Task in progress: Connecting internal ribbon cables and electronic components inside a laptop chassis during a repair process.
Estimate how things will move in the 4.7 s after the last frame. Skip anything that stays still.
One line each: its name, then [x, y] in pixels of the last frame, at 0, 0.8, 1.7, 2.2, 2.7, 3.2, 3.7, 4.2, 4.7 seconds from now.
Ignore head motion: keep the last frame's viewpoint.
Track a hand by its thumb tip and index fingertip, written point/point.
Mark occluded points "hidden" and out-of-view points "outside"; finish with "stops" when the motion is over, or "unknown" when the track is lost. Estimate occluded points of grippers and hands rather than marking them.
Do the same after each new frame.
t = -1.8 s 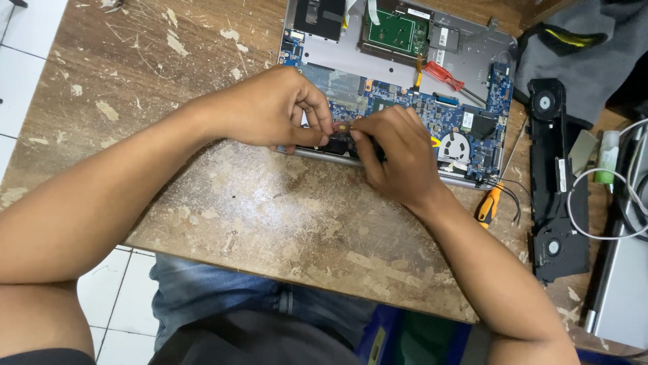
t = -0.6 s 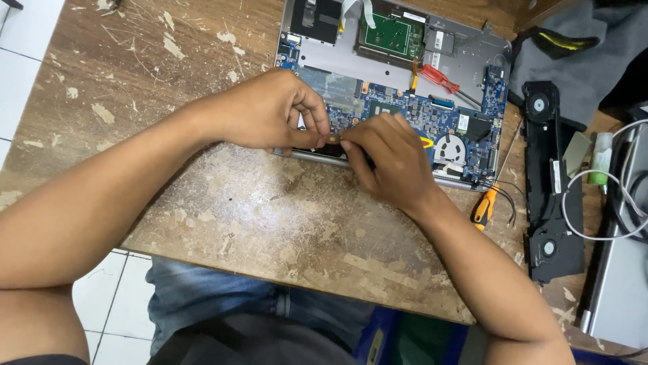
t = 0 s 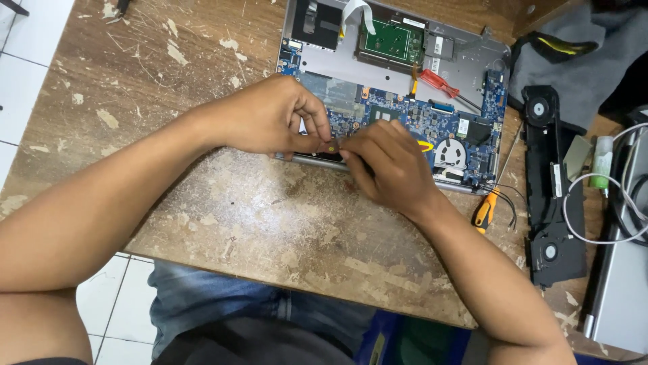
right hand: [343, 148]/[339, 150] [351, 136]/[346, 137] [344, 148]/[339, 148] [353, 134]/[347, 136] [341, 148]/[340, 150] [352, 138]/[346, 136] [344, 143]/[341, 144] [353, 134]/[344, 134] [348, 137]/[341, 137]

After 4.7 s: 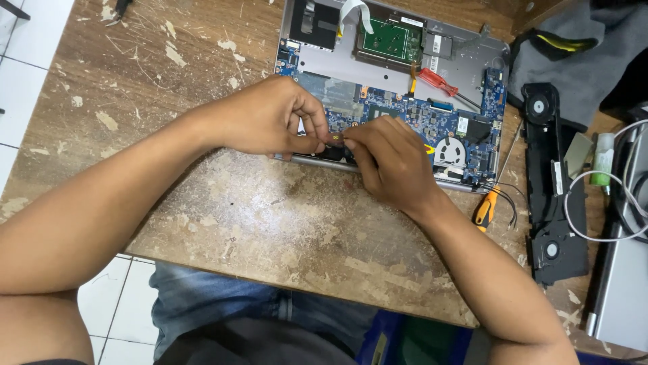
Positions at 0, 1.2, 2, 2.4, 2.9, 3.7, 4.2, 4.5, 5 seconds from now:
left hand: [321, 145]/[323, 144] [319, 146]/[321, 145] [320, 150]/[325, 137] [320, 151]/[321, 133] [318, 149]/[318, 130] [316, 159]/[315, 136] stops
right hand: [346, 137]/[339, 137] [350, 135]/[341, 136] [351, 132]/[344, 132] [343, 144]/[337, 146] [346, 147]/[343, 148] [350, 155]/[347, 158] [346, 149]/[344, 151] [351, 152]/[347, 155] [343, 149]/[341, 149]

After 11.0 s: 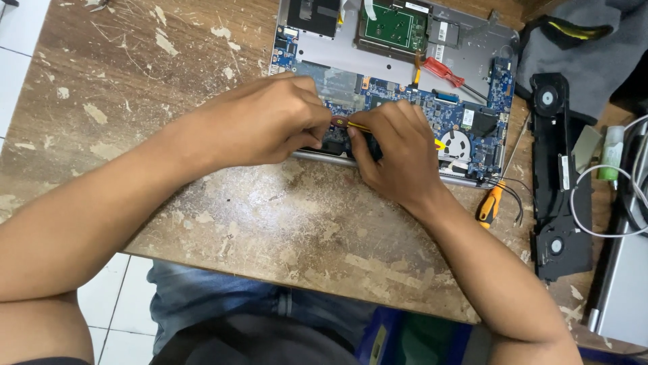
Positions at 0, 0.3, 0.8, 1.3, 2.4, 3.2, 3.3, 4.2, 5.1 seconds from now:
yellow and red toothbrush: [390, 132] [391, 134] [390, 134] [380, 142] [366, 133] [365, 125] [366, 124] [392, 114] [385, 114]
black laptop cable with connector: [332, 145] [332, 145] [332, 145] [310, 134] [310, 132] [306, 124] [307, 124] [310, 127] [308, 131]
left hand: [309, 143]/[309, 144] [299, 139]/[303, 144] [308, 143]/[310, 140] [296, 147]/[299, 141] [304, 139]/[308, 128] [296, 129]/[304, 121] [299, 127]/[304, 120] [301, 142]/[339, 111] [308, 142]/[330, 111]
right hand: [353, 127]/[354, 123] [351, 132]/[354, 132] [350, 131]/[353, 131] [336, 146]/[339, 138] [326, 137]/[330, 135] [323, 135]/[323, 132] [323, 133]/[326, 130] [353, 105]/[350, 103] [305, 158]/[316, 137]

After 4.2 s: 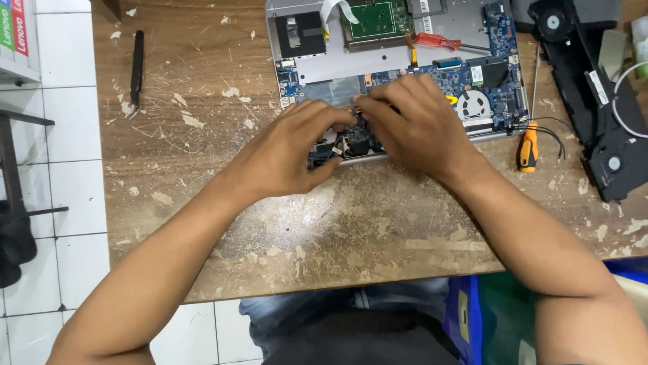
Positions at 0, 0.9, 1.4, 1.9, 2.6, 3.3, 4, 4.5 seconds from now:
black laptop cable with connector: [336, 146] [336, 147] [341, 145] [342, 150] [333, 153] [316, 148] [321, 150] hidden
left hand: [332, 159]/[357, 122] [338, 156]/[347, 123] [341, 163]/[352, 135] [334, 159]/[344, 133] [322, 175]/[332, 154] [302, 149]/[305, 132] [313, 155]/[314, 141] [321, 170]/[327, 167]
right hand: [365, 109]/[361, 107] [339, 170]/[343, 149] [341, 158]/[352, 159] [340, 164]/[353, 162] [339, 157]/[339, 147] [336, 169]/[340, 152] [334, 162]/[336, 155] [339, 161]/[342, 156]

